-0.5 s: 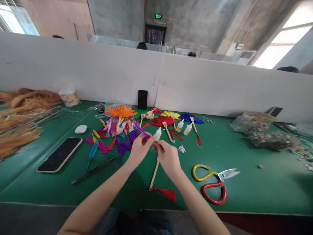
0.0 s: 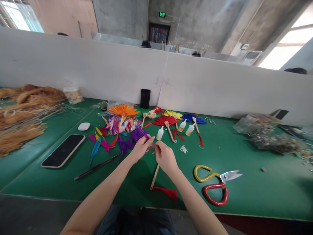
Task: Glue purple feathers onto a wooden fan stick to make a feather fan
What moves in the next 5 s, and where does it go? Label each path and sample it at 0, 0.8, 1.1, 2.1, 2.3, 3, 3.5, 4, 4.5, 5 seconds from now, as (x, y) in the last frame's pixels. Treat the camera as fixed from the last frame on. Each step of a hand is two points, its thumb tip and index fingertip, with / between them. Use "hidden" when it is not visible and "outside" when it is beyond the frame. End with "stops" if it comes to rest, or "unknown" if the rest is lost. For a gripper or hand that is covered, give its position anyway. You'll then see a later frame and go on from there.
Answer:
purple feather: (143, 134) (144, 135) (144, 134) (141, 134) (141, 133) (151, 138) (156, 139) (154, 137) (154, 142) (154, 142)
left hand: (155, 138)/(151, 143) (155, 139)/(151, 147) (154, 138)/(150, 145) (152, 138)/(148, 144) (152, 138)/(147, 144) (161, 148)/(154, 154) (165, 149)/(160, 153) (160, 141)/(154, 146) (160, 144)/(153, 150) (158, 145)/(152, 149)
right hand: (156, 146)/(154, 151) (153, 147)/(156, 151) (154, 145)/(154, 154) (163, 140)/(151, 148) (163, 144)/(154, 146) (181, 155)/(179, 159) (165, 155)/(163, 157) (170, 149)/(168, 151) (164, 170)/(166, 154) (162, 172)/(167, 153)

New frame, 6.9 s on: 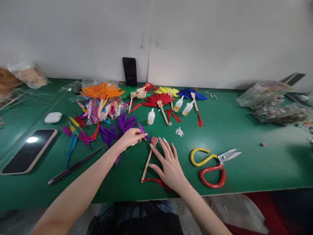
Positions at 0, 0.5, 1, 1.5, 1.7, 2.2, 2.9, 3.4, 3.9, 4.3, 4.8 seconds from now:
purple feather: hidden hidden hidden hidden hidden hidden hidden hidden (108, 134) (106, 141) (104, 142)
left hand: (149, 134)/(142, 139) (145, 129)/(139, 136) (140, 125)/(139, 128) (134, 122)/(134, 123) (129, 123)/(127, 127) (120, 145)/(123, 135) (118, 147)/(120, 136) (119, 145)/(121, 136) (109, 137)/(107, 129) (100, 147)/(105, 139) (100, 157)/(109, 147)

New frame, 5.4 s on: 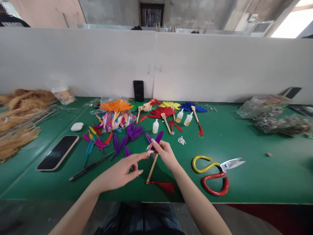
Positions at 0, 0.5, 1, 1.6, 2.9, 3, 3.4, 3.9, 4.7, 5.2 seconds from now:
purple feather: (158, 139) (144, 135) (141, 136) (139, 135) (137, 135) (137, 135) (137, 135) (137, 135) (139, 135) (141, 139)
left hand: (141, 168)/(149, 151) (150, 132)/(152, 136) (147, 135)/(149, 130) (145, 133)/(146, 130) (149, 139)/(145, 146) (149, 139)/(145, 146) (149, 138)/(145, 146) (150, 139)/(145, 146) (150, 139)/(147, 146) (151, 141)/(149, 147)
right hand: (152, 141)/(148, 149) (146, 146)/(142, 154) (147, 144)/(144, 151) (149, 143)/(150, 150) (151, 144)/(150, 148) (152, 143)/(151, 148) (153, 141)/(152, 149) (148, 144)/(149, 150) (149, 144)/(149, 149) (153, 139)/(153, 149)

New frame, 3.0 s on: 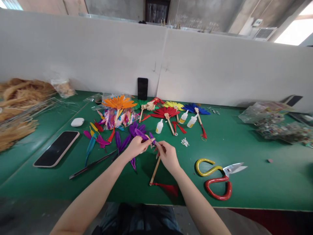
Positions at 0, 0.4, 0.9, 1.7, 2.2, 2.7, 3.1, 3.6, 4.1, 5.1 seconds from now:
purple feather: (142, 134) (142, 135) (142, 134) (144, 135) (146, 139) (144, 137) (148, 143) (147, 150) (141, 139) (139, 136)
left hand: (154, 140)/(150, 146) (155, 139)/(150, 146) (155, 140)/(150, 146) (155, 140)/(151, 146) (157, 142)/(154, 148) (155, 140)/(152, 146) (157, 143)/(155, 149) (157, 146)/(156, 150) (155, 139)/(153, 146) (154, 136)/(151, 144)
right hand: (157, 144)/(155, 149) (158, 141)/(156, 150) (154, 145)/(154, 151) (154, 145)/(154, 150) (159, 140)/(158, 150) (157, 142)/(157, 147) (160, 139)/(161, 146) (171, 134)/(169, 142) (160, 141)/(160, 144) (160, 141)/(159, 149)

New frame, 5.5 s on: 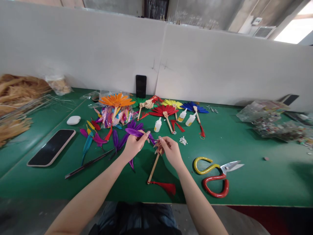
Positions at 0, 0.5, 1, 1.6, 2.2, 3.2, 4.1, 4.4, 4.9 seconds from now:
purple feather: (135, 133) (139, 135) (140, 135) (143, 134) (138, 131) (147, 136) (140, 133) (130, 127) (133, 128)
left hand: (149, 133)/(147, 141) (152, 136)/(149, 143) (155, 139)/(151, 146) (153, 138)/(147, 148) (146, 132)/(142, 144) (155, 141)/(149, 150) (152, 136)/(148, 148) (143, 131)/(143, 141) (144, 129)/(140, 141)
right hand: (160, 137)/(158, 143) (156, 141)/(155, 145) (157, 141)/(161, 154) (152, 147)/(154, 152) (159, 139)/(159, 149) (150, 149)/(153, 154) (154, 145)/(153, 153) (156, 145)/(157, 155) (157, 141)/(151, 147)

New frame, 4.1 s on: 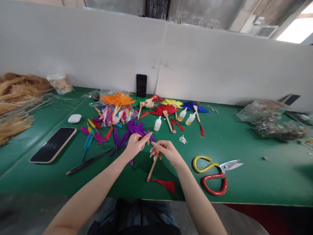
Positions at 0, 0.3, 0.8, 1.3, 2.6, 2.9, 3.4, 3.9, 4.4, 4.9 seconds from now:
purple feather: (140, 131) (130, 125) (133, 126) (132, 125) (132, 125) (133, 125) (133, 125) (135, 127) (135, 127) (138, 129)
left hand: (152, 134)/(147, 146) (143, 129)/(142, 139) (144, 127)/(140, 139) (142, 127)/(137, 138) (142, 127)/(136, 139) (141, 127)/(137, 138) (143, 127)/(137, 139) (145, 128)/(142, 140) (145, 129)/(141, 142) (148, 131)/(144, 143)
right hand: (153, 143)/(152, 151) (155, 143)/(156, 153) (156, 139)/(151, 145) (154, 144)/(152, 146) (158, 139)/(158, 146) (162, 136)/(159, 147) (159, 138)/(158, 146) stops

